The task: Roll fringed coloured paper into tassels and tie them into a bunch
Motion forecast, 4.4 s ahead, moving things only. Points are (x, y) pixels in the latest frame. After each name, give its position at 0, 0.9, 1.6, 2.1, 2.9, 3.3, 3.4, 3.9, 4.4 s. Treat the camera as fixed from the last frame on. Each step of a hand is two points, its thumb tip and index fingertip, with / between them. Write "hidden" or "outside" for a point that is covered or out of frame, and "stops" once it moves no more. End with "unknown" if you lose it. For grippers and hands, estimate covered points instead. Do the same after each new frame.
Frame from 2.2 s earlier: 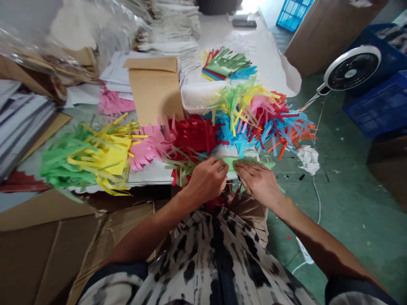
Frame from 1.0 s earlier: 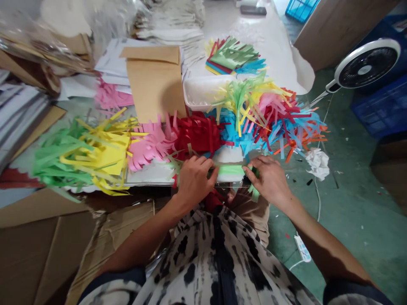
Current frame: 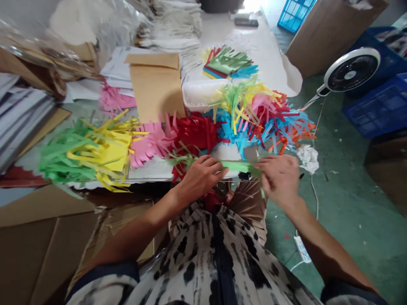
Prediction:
green fringed paper tassel: (237, 167) (226, 172) (223, 176) stops
left hand: (222, 176)/(229, 171) (217, 181)/(222, 175) (212, 175)/(208, 178) (216, 175)/(219, 171) (221, 178)/(220, 178) (220, 174)/(217, 176) (221, 176)/(218, 176) (215, 172)/(211, 172) (218, 175)/(223, 175)
right hand: (260, 171)/(251, 169) (232, 184)/(228, 168) (235, 176)/(236, 178) (233, 177)/(230, 173) (236, 179)/(233, 176) (231, 177)/(230, 175) (231, 176)/(231, 176) (234, 173)/(235, 174) (237, 177)/(228, 173)

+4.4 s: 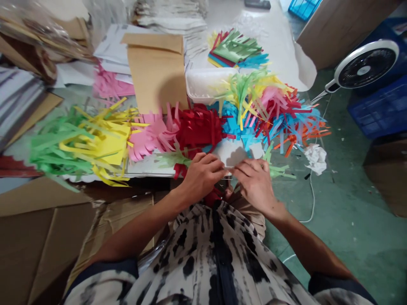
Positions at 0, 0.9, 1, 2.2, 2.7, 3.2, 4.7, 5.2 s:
green fringed paper tassel: (229, 173) (225, 168) (227, 168) (225, 188) (225, 185) (198, 178) (215, 218) (203, 226)
left hand: (222, 172)/(227, 172) (217, 171)/(218, 174) (220, 169)/(223, 172) (238, 168)/(227, 170) (231, 166)/(225, 165) (195, 159)/(191, 163) (213, 212)/(211, 211) (210, 221)/(211, 223)
right hand: (241, 175)/(232, 170) (232, 172)/(228, 174) (234, 170)/(228, 170) (237, 161)/(233, 165) (231, 94)/(226, 98) (198, 95)/(204, 89) (219, 212)/(214, 209) (222, 220)/(216, 219)

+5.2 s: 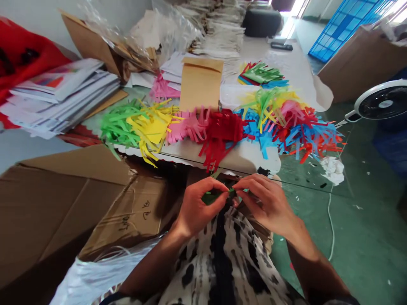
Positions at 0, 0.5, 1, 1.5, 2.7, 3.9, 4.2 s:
green fringed paper tassel: (221, 196) (223, 206) (220, 208) (222, 195) (279, 73) hidden hidden
white string: hidden hidden hidden hidden hidden (121, 250) (121, 240)
left hand: (228, 193)/(229, 195) (231, 203)/(233, 206) (233, 208)/(234, 208) (234, 196)/(232, 191) (256, 68)/(236, 84) (90, 271)/(75, 247) (96, 266)/(87, 242)
right hand: (239, 193)/(234, 192) (241, 204)/(238, 205) (240, 208)/(237, 209) (240, 194)/(238, 194) (255, 138)/(252, 129) (123, 249)/(128, 250) (145, 224)/(150, 229)

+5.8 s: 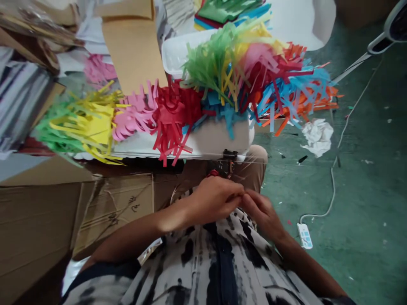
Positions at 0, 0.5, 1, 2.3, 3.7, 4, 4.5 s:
white string: hidden hidden (144, 205) hidden (310, 123) (310, 140) (321, 151)
orange paper tassel: hidden hidden hidden (321, 93) (321, 93) (341, 96) (326, 111)

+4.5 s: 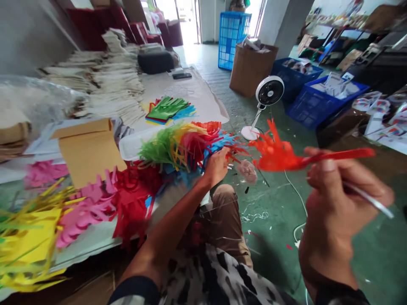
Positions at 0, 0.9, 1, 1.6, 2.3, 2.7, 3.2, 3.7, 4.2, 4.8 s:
white string: (247, 187) (260, 219) (262, 218) (254, 212) (233, 205) (221, 184) (214, 184) (215, 181) (214, 181) (223, 186)
orange paper tassel: (234, 167) (209, 215) (209, 223) (208, 209) (198, 202) (195, 213) (195, 218) (193, 216) (204, 210) (211, 208)
left hand: (224, 161)/(233, 153) (230, 203)/(230, 205) (229, 204)/(229, 204) (219, 196)/(223, 197) (206, 191)/(207, 190) (206, 189)/(204, 189) (209, 194)/(206, 193) (205, 180)/(201, 181) (210, 180)/(205, 181) (214, 190)/(214, 186)

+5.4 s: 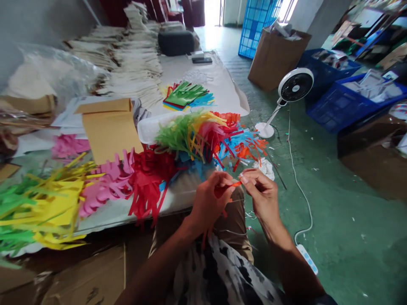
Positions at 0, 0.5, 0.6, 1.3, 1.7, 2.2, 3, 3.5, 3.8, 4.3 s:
white string: (245, 180) (244, 164) (242, 163) (240, 162) (238, 162) (235, 163) (231, 159) (234, 158) (236, 157) (239, 159)
orange paper tassel: (225, 195) (220, 202) (222, 199) (227, 202) (232, 202) (231, 202) (229, 202) (234, 200) stops
blue paper tassel: (237, 142) (235, 143) (235, 142) (244, 145) (234, 157) (226, 174) (219, 175) (220, 176) (220, 176) (220, 180)
left hand: (233, 188)/(231, 184) (225, 160)/(226, 158) (225, 159)/(225, 156) (229, 157)/(228, 156) (243, 155)/(236, 154) (237, 155)/(232, 152) (230, 155)/(225, 155) (230, 160)/(226, 156) (231, 158)/(226, 156) (233, 159)/(229, 161)
right hand: (243, 178)/(241, 180) (242, 163)/(241, 166) (241, 162)/(239, 165) (233, 167)/(226, 167) (236, 165)/(235, 168) (233, 167)/(232, 169) (229, 162)/(229, 167) (237, 159)/(234, 162) (237, 159)/(235, 164) (236, 156)/(235, 163)

